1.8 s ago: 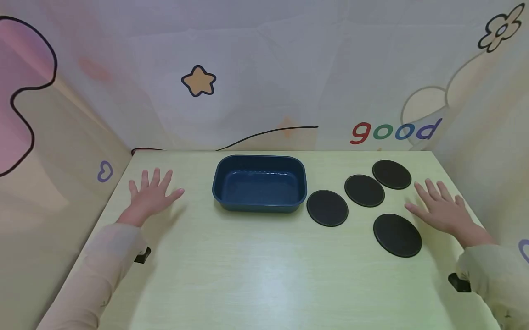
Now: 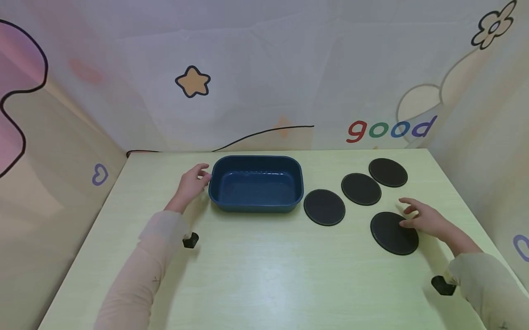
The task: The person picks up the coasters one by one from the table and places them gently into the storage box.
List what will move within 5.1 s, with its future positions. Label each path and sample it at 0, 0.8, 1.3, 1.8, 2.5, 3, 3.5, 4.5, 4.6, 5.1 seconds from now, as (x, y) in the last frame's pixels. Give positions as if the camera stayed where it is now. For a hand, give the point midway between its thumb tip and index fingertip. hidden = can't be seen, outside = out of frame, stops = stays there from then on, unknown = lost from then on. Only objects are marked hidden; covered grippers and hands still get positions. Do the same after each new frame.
round black coaster: (394, 233) (394, 233) (395, 234) (395, 234) (397, 234) (397, 229) (388, 211) (341, 177) (335, 175) (306, 170)
right hand: (391, 209) (391, 215) (392, 217) (393, 218) (397, 215) (400, 209) (395, 194) (355, 165) (350, 164) (322, 161)

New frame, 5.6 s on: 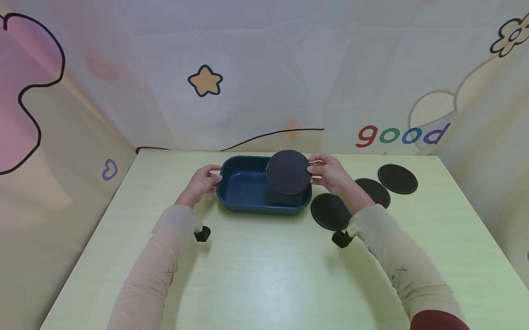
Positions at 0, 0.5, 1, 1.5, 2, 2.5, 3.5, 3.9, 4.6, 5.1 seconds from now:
round black coaster: (288, 172) (271, 176) (265, 179) (266, 183) (266, 186) stops
right hand: (308, 165) (291, 169) (284, 174) (283, 175) (284, 179) (283, 178) (308, 178) (323, 181) (330, 190) (328, 193)

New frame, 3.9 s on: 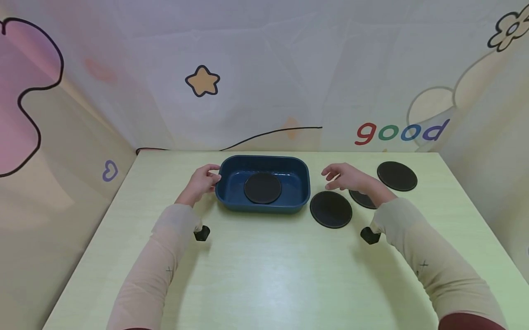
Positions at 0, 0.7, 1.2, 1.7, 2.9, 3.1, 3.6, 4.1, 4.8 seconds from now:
round black coaster: (331, 210) (331, 210) (331, 208) (330, 211) (331, 214) (332, 214) (334, 215) (340, 213) (336, 190)
right hand: (322, 180) (329, 188) (327, 191) (328, 197) (330, 199) (332, 198) (339, 195) (346, 192) (350, 174)

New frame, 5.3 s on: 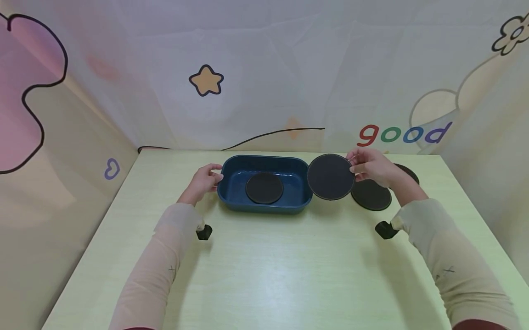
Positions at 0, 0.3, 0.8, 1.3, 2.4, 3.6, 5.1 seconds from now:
round black coaster: (331, 177) (319, 172) (295, 167) (275, 172) (265, 184) stops
right hand: (345, 165) (334, 161) (312, 160) (293, 166) (282, 176) (283, 181) (340, 165)

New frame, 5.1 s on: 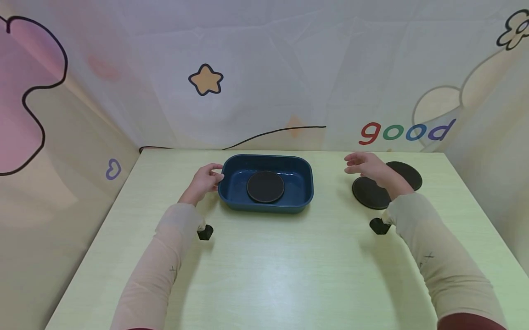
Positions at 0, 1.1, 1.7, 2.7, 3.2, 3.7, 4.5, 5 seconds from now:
round black coaster: (372, 193) (373, 192) (370, 195) (366, 205) (365, 207) stops
right hand: (341, 164) (361, 177) (366, 181) (365, 192) (365, 194) (366, 195) (373, 191) (374, 191)

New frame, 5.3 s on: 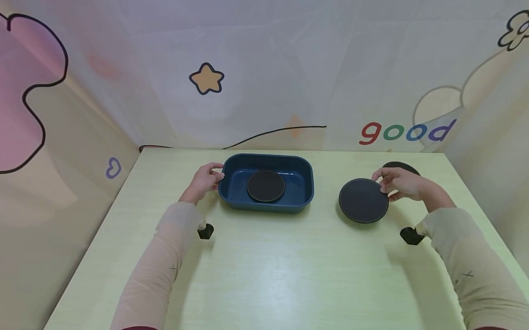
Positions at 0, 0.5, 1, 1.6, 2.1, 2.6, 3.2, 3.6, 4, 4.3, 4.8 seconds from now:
round black coaster: (364, 201) (350, 188) (334, 177) (312, 172) (291, 172) (277, 174) (267, 180) (266, 183) stops
right hand: (373, 185) (361, 174) (346, 164) (326, 162) (307, 163) (294, 166) (285, 171) (283, 175) stops

